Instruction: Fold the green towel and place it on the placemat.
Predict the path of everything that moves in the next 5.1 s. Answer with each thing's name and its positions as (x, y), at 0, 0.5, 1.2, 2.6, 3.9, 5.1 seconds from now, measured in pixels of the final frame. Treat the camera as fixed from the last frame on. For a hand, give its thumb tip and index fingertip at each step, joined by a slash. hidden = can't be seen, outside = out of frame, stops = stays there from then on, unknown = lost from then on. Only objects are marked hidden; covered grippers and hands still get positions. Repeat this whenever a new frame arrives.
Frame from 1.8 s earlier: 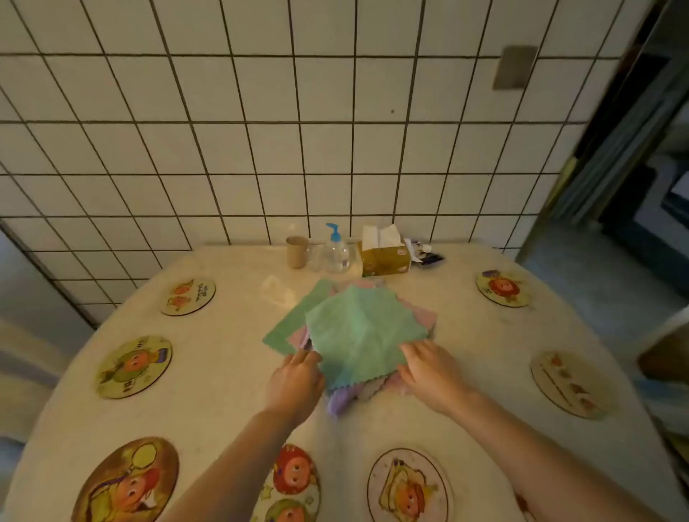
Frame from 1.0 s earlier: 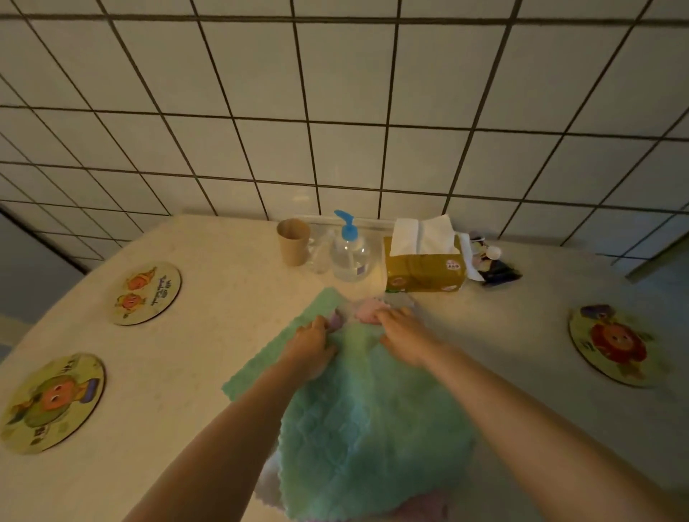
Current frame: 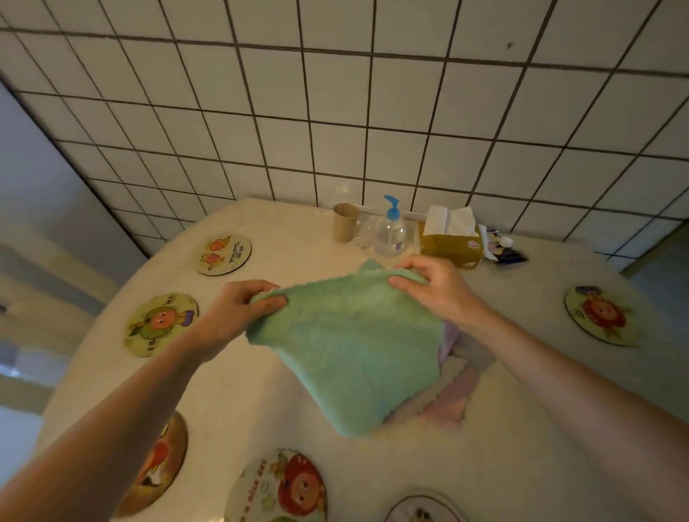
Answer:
green towel with pink reverse: (355, 342) (141, 446) (218, 430) (210, 412) (224, 395) (225, 389)
left hand: (285, 301)/(286, 304) (75, 426)/(102, 430) (168, 361)/(171, 361) (155, 504)/(188, 477) (165, 378)/(165, 388) (211, 464)/(216, 421)
right hand: (388, 279)/(390, 276) (231, 392)/(226, 387) (280, 347)/(281, 342) (283, 502)/(256, 468) (299, 362)/(300, 362) (261, 449)/(263, 416)

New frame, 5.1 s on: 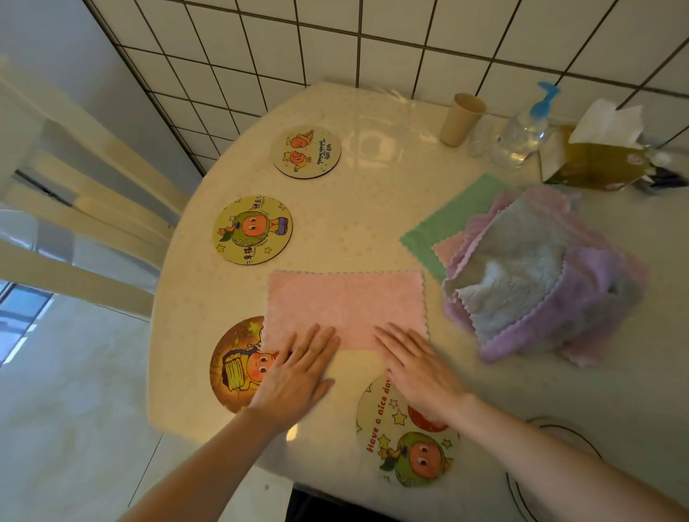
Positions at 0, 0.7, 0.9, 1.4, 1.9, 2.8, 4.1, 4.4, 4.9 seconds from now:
green towel with pink reverse: (346, 308) (345, 308) (350, 325) (357, 402) (339, 388) (324, 358) (324, 359) (301, 279) (296, 149)
left hand: (333, 379)/(331, 338) (299, 365)/(284, 335) (348, 385)/(356, 345) (357, 455)/(368, 419) (343, 445)/(352, 421) (286, 348)/(284, 366) (296, 355)/(288, 365) (271, 277)/(269, 278) (277, 129)/(274, 125)
right hand: (386, 370)/(380, 337) (421, 354)/(409, 340) (410, 365)/(394, 360) (433, 420)/(396, 400) (401, 433)/(364, 405) (351, 329)/(361, 345) (345, 339)/(350, 339) (327, 262)/(333, 261) (319, 161)/(320, 160)

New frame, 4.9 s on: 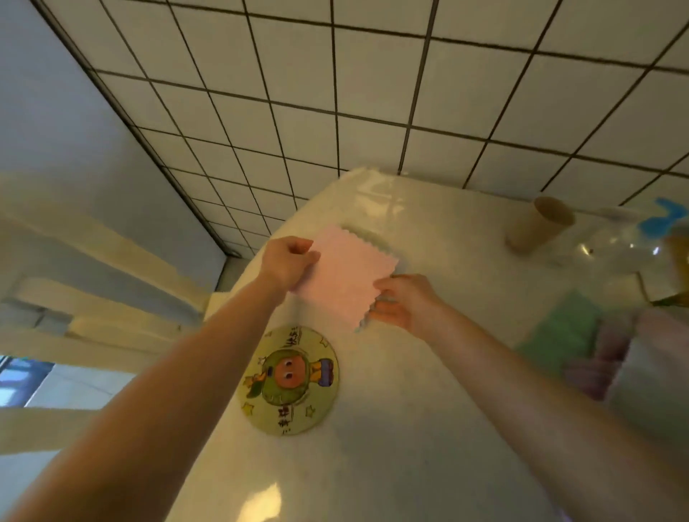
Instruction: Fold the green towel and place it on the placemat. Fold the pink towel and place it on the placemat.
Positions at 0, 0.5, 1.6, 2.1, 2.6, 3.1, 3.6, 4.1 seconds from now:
green towel with pink reverse: (342, 274) (350, 259) stops
purplish-pink towel with gray reverse: (655, 382) (655, 382) (605, 416) (575, 390) (587, 408) (455, 393) (378, 430) (397, 495)
left hand: (318, 249)/(314, 241) (331, 234)/(332, 227) (612, 505)/(614, 485) outside outside (456, 502)/(436, 511) outside outside
right hand: (372, 290)/(373, 287) (368, 279)/(370, 278) outside outside outside outside outside outside

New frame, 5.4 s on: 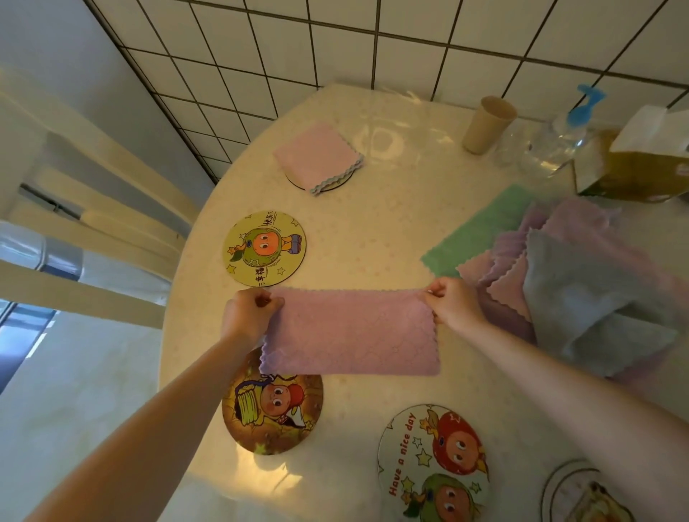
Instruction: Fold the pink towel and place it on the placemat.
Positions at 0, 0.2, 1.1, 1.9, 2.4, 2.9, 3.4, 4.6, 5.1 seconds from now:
purplish-pink towel with gray reverse: (351, 330) (350, 330) (349, 333) (355, 370) (344, 428) (328, 401) (330, 384) (328, 378) (319, 353)
left hand: (280, 297)/(275, 301) (278, 300)/(269, 298) (283, 419)/(281, 370) (386, 422)/(386, 377) (331, 484)/(346, 451) (312, 452)/(310, 459) (298, 398)/(289, 429) (301, 407)/(287, 364) (284, 361)/(281, 366)
right hand: (417, 294)/(425, 298) (420, 290)/(428, 297) (459, 404)/(417, 369) (413, 443)/(408, 448) (419, 447)/(380, 430) (376, 467)/(357, 437) (356, 364)/(368, 382) (362, 381)/(358, 344) (349, 334)/(350, 334)

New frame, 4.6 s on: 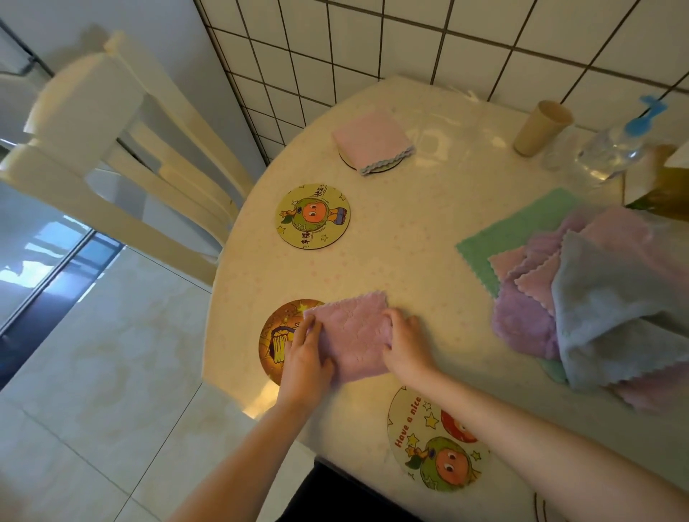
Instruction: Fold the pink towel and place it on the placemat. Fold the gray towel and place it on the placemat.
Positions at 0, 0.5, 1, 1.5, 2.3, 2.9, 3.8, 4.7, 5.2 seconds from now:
purplish-pink towel with gray reverse: (353, 338) (348, 312) (308, 214) stops
gray towel with purple reverse: (616, 314) (616, 314) (616, 314) (616, 314) (616, 314) (599, 316) (584, 326) (431, 345) (383, 370)
left hand: (327, 356)/(319, 318) (318, 312)/(315, 317) (288, 195)/(288, 190) (307, 185)/(310, 183) (345, 202)/(349, 200) (569, 326)/(558, 317) (606, 266)/(606, 261) (346, 361)/(357, 362) (329, 308)/(320, 310)
right hand: (385, 344)/(385, 311) (380, 297)/(380, 298) (328, 232)/(327, 229) (319, 237)/(321, 234) (402, 254)/(398, 253) (659, 306)/(653, 296) (679, 304)/(674, 299) (559, 342)/(508, 326) (464, 299)/(467, 307)

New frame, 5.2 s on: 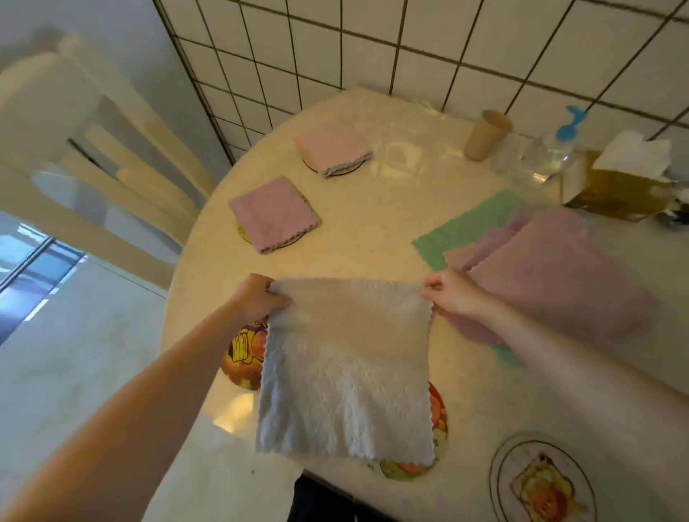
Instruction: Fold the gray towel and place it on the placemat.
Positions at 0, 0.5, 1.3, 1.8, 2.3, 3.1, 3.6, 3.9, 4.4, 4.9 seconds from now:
gray towel with purple reverse: (347, 366) (351, 352) (350, 339) (352, 330) (353, 315) (350, 312) (353, 309) (352, 308) (352, 304) (351, 302)
left hand: (289, 303)/(279, 306) (274, 287)/(275, 269) (296, 429)/(320, 400) (301, 395)/(309, 386) (273, 335)/(273, 336) (282, 270)/(282, 280) (290, 315)/(269, 294) (278, 326)/(268, 303) (335, 373)/(336, 332) (312, 367)/(300, 331)
right hand: (421, 291)/(424, 299) (432, 275)/(426, 265) (401, 424)/(394, 414) (388, 426)/(384, 410) (424, 349)/(430, 351) (417, 280)/(420, 281) (419, 305)/(436, 294) (420, 323)/(432, 306) (399, 359)/(371, 326) (426, 358)/(412, 336)

